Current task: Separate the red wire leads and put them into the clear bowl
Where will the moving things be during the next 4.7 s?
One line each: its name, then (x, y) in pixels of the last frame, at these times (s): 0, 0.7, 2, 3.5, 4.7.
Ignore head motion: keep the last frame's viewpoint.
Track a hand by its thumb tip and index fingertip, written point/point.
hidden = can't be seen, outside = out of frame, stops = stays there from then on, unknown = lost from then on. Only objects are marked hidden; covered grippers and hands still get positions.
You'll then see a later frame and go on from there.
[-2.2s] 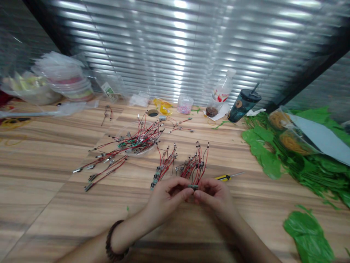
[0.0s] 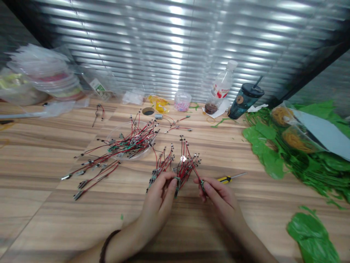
single red wire lead: (194, 168) (212, 166) (202, 174) (198, 177) (99, 140)
left hand: (175, 182)/(177, 179) (178, 188)/(182, 182) (183, 186)/(185, 178) (181, 192)/(180, 172) (113, 130)/(114, 131)
right hand: (204, 184)/(194, 181) (220, 178)/(210, 174) (211, 188)/(203, 176) (217, 179)/(214, 174) (208, 220)/(206, 216)

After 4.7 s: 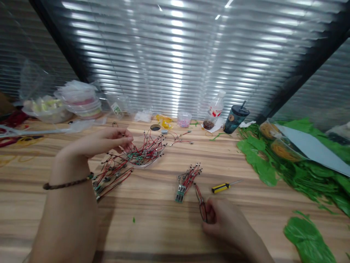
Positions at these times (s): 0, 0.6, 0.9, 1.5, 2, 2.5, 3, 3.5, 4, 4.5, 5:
yellow and black screwdriver: (224, 187) (224, 187) (224, 187) (224, 187) (224, 187) (224, 187) (221, 188) (242, 193) (230, 213) (226, 216) (229, 217)
single red wire lead: (125, 149) (132, 138) hidden hidden hidden hidden hidden hidden hidden hidden hidden
small bunch of red wire leads: (201, 203) (202, 214) (203, 189) (213, 177) (209, 176) (208, 178) (209, 194) (208, 192) stops
left hand: (137, 141)/(134, 142) (140, 130)/(135, 138) (141, 133)/(132, 129) (207, 200)/(203, 211) (199, 196)/(200, 208) (197, 196)/(199, 209) (203, 207)/(202, 223) (196, 207)/(194, 209) (194, 205)/(195, 203) stops
right hand: (211, 223)/(209, 220) (225, 221)/(220, 220) (211, 205)/(210, 208) (205, 194)/(203, 195) (200, 193)/(199, 197) (199, 194)/(198, 198) (232, 194)/(220, 184) (238, 197)/(237, 189) (223, 212)/(221, 206) (219, 216)/(220, 209) (223, 217)/(223, 210)

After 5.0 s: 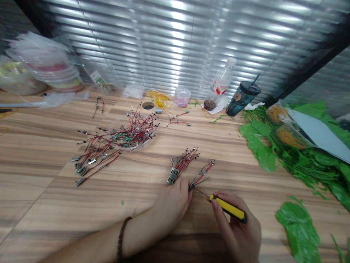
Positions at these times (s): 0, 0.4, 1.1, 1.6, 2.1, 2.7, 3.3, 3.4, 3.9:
yellow and black screwdriver: (223, 205) (227, 204) (226, 204) (227, 204) (229, 215) (229, 217) (231, 219) (238, 232) (209, 196)
small bunch of red wire leads: (201, 175) (197, 171) (197, 168) (201, 171) (202, 165) (207, 167) (201, 164) (199, 163) (202, 164)
left hand: (188, 191)/(187, 189) (189, 188)/(187, 190) (190, 186)/(189, 185) (190, 188)/(191, 185) (196, 182)/(191, 179) (194, 182)/(193, 178) (192, 174)/(189, 173) (191, 174)/(189, 174) (194, 184)/(189, 180)
right hand: (216, 204)/(217, 198) (218, 200)/(215, 195) (218, 198)/(214, 193) (219, 198)/(216, 194) (221, 207)/(218, 198) (223, 209)/(219, 200) (231, 214)/(223, 212) (233, 210)/(226, 218) (192, 186)/(195, 186)

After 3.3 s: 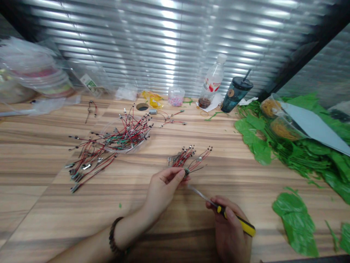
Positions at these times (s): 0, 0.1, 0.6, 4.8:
yellow and black screwdriver: (227, 214) (235, 226) (205, 193) (216, 187)
large bunch of red wire leads: (181, 158) (181, 158) (181, 158) (182, 165)
left hand: (188, 172)/(186, 172) (188, 173)/(186, 173) (190, 182)/(186, 179) (172, 177)/(171, 174)
right hand: (228, 209)/(221, 207) (230, 205)/(224, 214) (188, 184)/(192, 184) (224, 169)/(215, 178)

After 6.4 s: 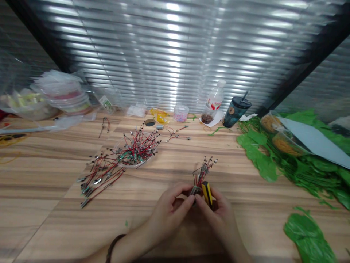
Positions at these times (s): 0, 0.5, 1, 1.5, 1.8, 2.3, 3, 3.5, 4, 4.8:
yellow and black screwdriver: (208, 197) (213, 201) (217, 201) (211, 195) (209, 196) (210, 196) (213, 197) (215, 194) (208, 196) (215, 194)
large bunch of red wire leads: (200, 179) (209, 186) (211, 191) (205, 189) (203, 188) (203, 185) (193, 181) (192, 179) (191, 182) (181, 171)
left hand: (193, 196)/(197, 191) (202, 214)/(202, 203) (199, 218)/(197, 219) (195, 214)/(200, 210) (194, 207)/(197, 202) (191, 203)/(196, 196) (187, 197)/(191, 190) (186, 196)/(188, 189) (188, 199)/(189, 192) (181, 184)/(179, 184)
right hand: (198, 195)/(197, 190) (200, 199)/(200, 194) (203, 194)/(202, 202) (204, 187)/(202, 193) (203, 185)/(198, 192) (200, 188)/(201, 196) (209, 186)/(207, 193) (210, 189)/(210, 196) (204, 196)/(203, 196) (209, 186)/(207, 189)

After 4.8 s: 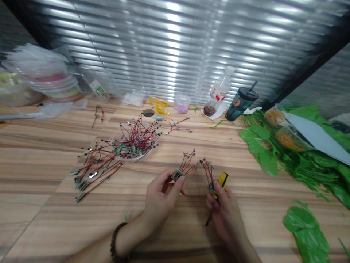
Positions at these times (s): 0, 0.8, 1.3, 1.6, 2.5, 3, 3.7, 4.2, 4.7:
yellow and black screwdriver: (220, 190) (218, 195) (209, 194) (264, 213) (236, 235) (240, 235) (250, 210) (237, 239) (238, 240)
large bunch of red wire leads: (184, 166) (177, 158) stops
small bunch of red wire leads: (208, 176) (215, 178) (203, 173) (196, 173) (205, 171) (206, 172) (200, 171) stops
left hand: (185, 180)/(182, 179) (182, 177)/(174, 181) (204, 200)/(206, 194) (201, 194)/(200, 190) (199, 191)/(198, 190) (199, 191)/(199, 190) (197, 187)/(197, 188) (199, 190)/(197, 188) (200, 195)/(196, 191)
right hand: (214, 181)/(211, 184) (202, 191)/(206, 193) (190, 206)/(200, 200) (258, 203)/(240, 201) (214, 210)/(205, 203) (214, 205)/(202, 204) (225, 194)/(216, 198) (211, 210)/(206, 201) (210, 210)/(202, 203)

